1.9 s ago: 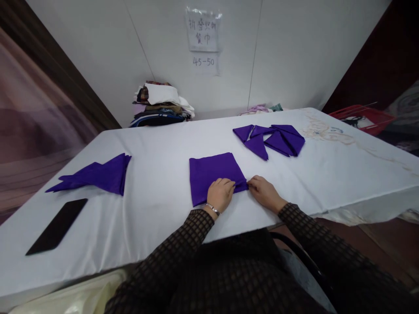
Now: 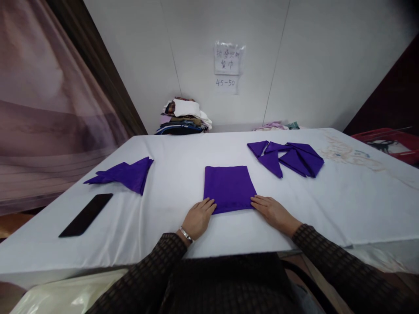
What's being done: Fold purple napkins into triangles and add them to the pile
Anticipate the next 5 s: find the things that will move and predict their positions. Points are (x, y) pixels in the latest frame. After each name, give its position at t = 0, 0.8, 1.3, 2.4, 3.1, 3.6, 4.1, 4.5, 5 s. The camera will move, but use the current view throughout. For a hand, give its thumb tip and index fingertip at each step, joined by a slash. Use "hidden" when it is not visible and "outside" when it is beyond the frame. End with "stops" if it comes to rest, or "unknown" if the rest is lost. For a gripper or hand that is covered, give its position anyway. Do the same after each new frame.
purple cloth napkin: (228, 188) (228, 188) (229, 189) (230, 186) (229, 187) (226, 190) (225, 190) (226, 192) (223, 196)
left hand: (209, 212)/(217, 205) (219, 183)/(212, 174) unknown
right hand: (259, 208)/(249, 204) (231, 190)/(232, 178) (226, 178)/(228, 168) (224, 215)/(223, 194) (257, 214)/(248, 201) (237, 237)/(227, 226) (204, 198)/(201, 186) (204, 183)/(203, 174) (210, 167)/(213, 161)

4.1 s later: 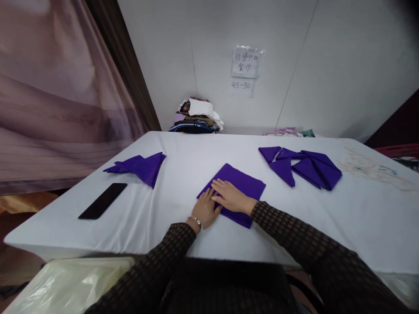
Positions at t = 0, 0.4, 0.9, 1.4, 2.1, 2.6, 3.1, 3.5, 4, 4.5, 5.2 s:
left hand: (220, 206)/(219, 192) (222, 208)/(218, 194) (222, 209)/(219, 195) (223, 208)/(219, 195) (221, 207)/(219, 194) (222, 205)/(220, 192) (195, 201)/(199, 194) (200, 199)/(202, 193) (199, 198)/(203, 193) (195, 200)/(203, 197) (212, 210)/(211, 194)
right hand: (213, 198)/(210, 186) (213, 183)/(212, 174) (219, 168)/(222, 162) (214, 188)/(213, 177) (228, 183)/(229, 173) (259, 184)/(260, 177) (252, 222)/(246, 211) (247, 233)/(241, 223) (250, 227)/(242, 228) (248, 232)/(241, 229) (210, 212)/(204, 196)

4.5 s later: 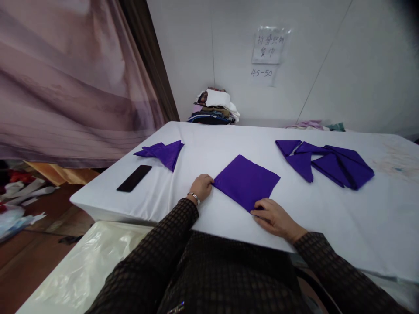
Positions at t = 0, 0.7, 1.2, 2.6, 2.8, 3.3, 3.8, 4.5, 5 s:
purple cloth napkin: (247, 181) (248, 180) (247, 184) (255, 188) (256, 189) (252, 194) (252, 190) (254, 193) (249, 185)
left hand: (209, 185)/(216, 183) (223, 195)/(223, 181) (225, 196)/(222, 182) (238, 224)/(244, 204) (231, 206)/(238, 204) (232, 220)/(243, 206) (245, 211)/(251, 211) (245, 215)/(250, 212) (228, 190)/(227, 179)
right hand: (258, 218)/(251, 215) (222, 195)/(217, 181) (224, 172)/(225, 164) (280, 191)/(277, 184) (281, 197)/(285, 183) (268, 215)/(266, 209) (280, 218)/(272, 208) (274, 211)/(262, 208) (257, 179)/(261, 182)

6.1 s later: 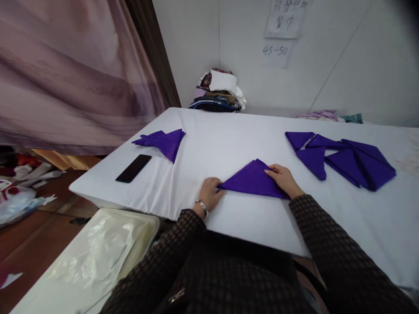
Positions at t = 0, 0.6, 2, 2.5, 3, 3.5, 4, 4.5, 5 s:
left hand: (223, 191)/(223, 185) (216, 188)/(223, 187) (221, 191)/(222, 194) stops
right hand: (265, 171)/(266, 172) (264, 170)/(264, 173) (257, 165)/(259, 169) (258, 164)/(258, 168) (256, 164)/(256, 164) (259, 164)/(257, 166) (256, 160)/(254, 161) (255, 163)/(253, 164) (255, 163)/(253, 165)

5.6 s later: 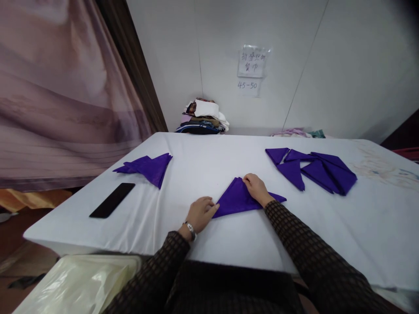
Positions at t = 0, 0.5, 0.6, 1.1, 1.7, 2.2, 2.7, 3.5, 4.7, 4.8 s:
left hand: (217, 205)/(216, 208) (233, 179)/(235, 179) stops
right hand: (245, 179)/(243, 183) (244, 181)/(241, 182) (244, 180)/(241, 182) (242, 181)/(239, 183) (238, 183)/(236, 179) (263, 211)/(263, 198) (285, 196)/(282, 192) (282, 199)/(280, 191) (243, 198)/(243, 185) (241, 200)/(243, 186)

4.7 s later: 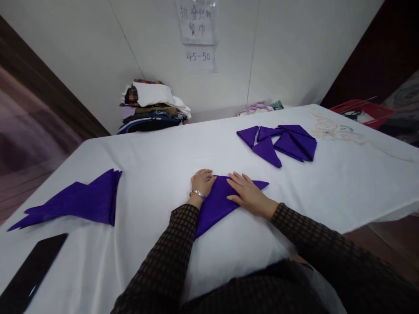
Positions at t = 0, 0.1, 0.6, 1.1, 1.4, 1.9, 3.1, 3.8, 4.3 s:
left hand: (215, 177)/(215, 180) (214, 176)/(215, 179) (214, 176)/(213, 174) (214, 177)/(214, 176) (213, 177)/(213, 177) (213, 177)/(214, 177) (200, 235)/(199, 233) (195, 238)/(200, 237) (235, 227)/(226, 205)
right hand: (229, 198)/(225, 182) (226, 201)/(225, 184) (227, 201)/(226, 184) (261, 200)/(259, 183) (252, 198)/(252, 180) (212, 196)/(213, 178) stops

